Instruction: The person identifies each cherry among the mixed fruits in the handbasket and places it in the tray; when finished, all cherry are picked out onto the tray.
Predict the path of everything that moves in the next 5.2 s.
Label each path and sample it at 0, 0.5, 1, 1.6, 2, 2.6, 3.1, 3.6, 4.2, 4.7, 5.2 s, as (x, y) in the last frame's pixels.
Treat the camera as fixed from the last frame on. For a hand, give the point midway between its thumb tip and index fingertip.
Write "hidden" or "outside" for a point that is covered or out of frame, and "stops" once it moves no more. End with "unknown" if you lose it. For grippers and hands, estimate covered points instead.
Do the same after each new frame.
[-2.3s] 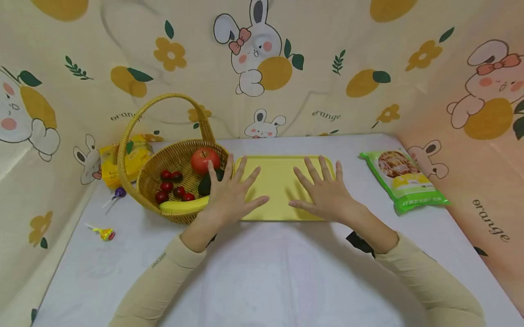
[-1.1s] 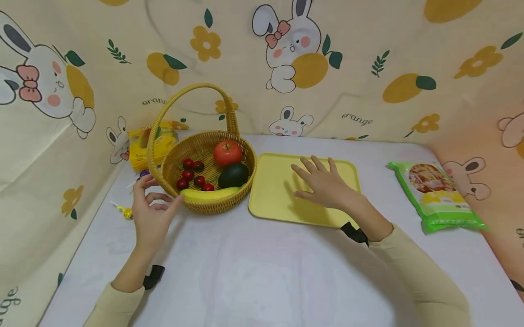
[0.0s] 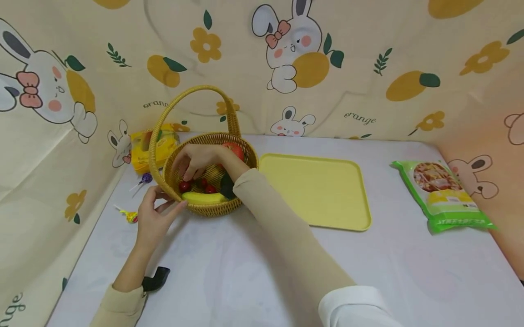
red cherry: (184, 186) (184, 186) (180, 189) (180, 186) (207, 146) (269, 146) (270, 155) (269, 159) stops
right hand: (184, 175) (183, 184) (184, 189) (184, 186) (210, 147) (272, 146) (274, 155) (273, 160) (272, 153) (221, 134) (200, 178)

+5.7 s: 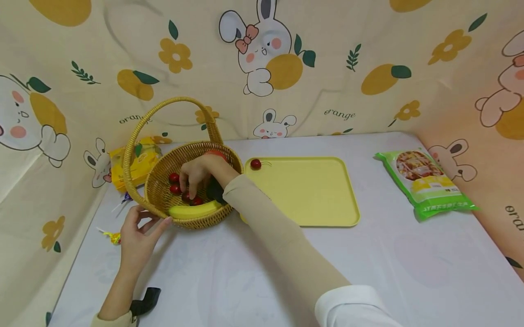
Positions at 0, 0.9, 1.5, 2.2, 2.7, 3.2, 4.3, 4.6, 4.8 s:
red cherry: (187, 196) (180, 189) (247, 142) (285, 156) (284, 160) stops
right hand: (192, 196) (188, 190) (246, 142) (288, 157) (286, 163) (286, 164) (211, 162) (189, 177) (186, 180)

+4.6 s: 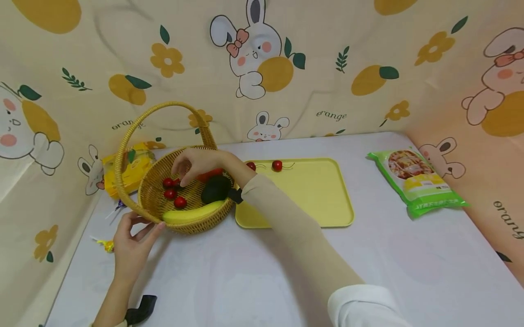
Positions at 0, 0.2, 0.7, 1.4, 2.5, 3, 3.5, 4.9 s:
red cherry: (180, 203) (180, 203) (180, 203) (180, 203) (189, 205) (197, 161) (283, 144) (309, 167)
right hand: (182, 180) (180, 184) (171, 196) (170, 200) (188, 206) (199, 162) (285, 143) (309, 169)

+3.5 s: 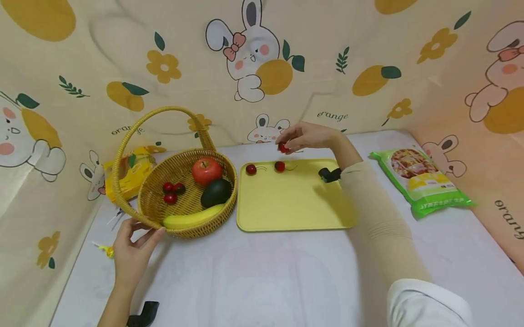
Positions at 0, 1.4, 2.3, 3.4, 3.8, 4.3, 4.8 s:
red cherry: (283, 147) (310, 169) stops
red cherry: (170, 198) (170, 198) (170, 198) (170, 198) (170, 198) (170, 198) (163, 213)
right hand: (285, 146) (311, 171) (309, 159) (153, 186) (160, 191) (168, 204) (167, 212)

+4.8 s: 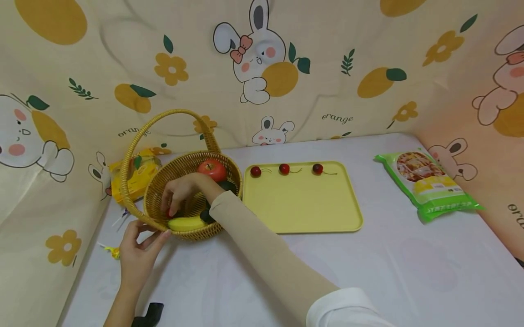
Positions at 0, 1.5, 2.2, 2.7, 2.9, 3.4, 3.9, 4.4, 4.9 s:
red cherry: (171, 213) (266, 181) (263, 188) stops
dark red cherry: (187, 188) (187, 188) (187, 188) (187, 188) (187, 188) (187, 188) (187, 188) (188, 199) (190, 209)
right hand: (172, 213) (268, 182) (265, 190) (263, 189) (256, 178) (195, 173) (167, 181) (177, 194) (192, 215)

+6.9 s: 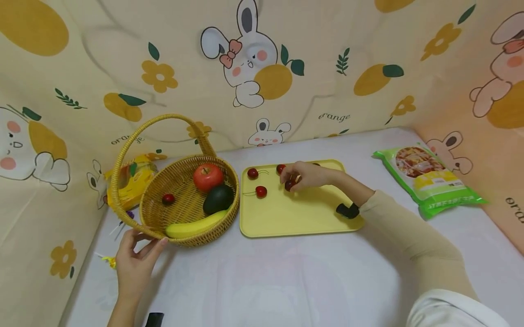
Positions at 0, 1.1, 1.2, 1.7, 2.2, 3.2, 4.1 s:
right hand: (291, 188) (290, 190) (291, 190) (286, 183) (225, 174) (161, 185) (163, 196)

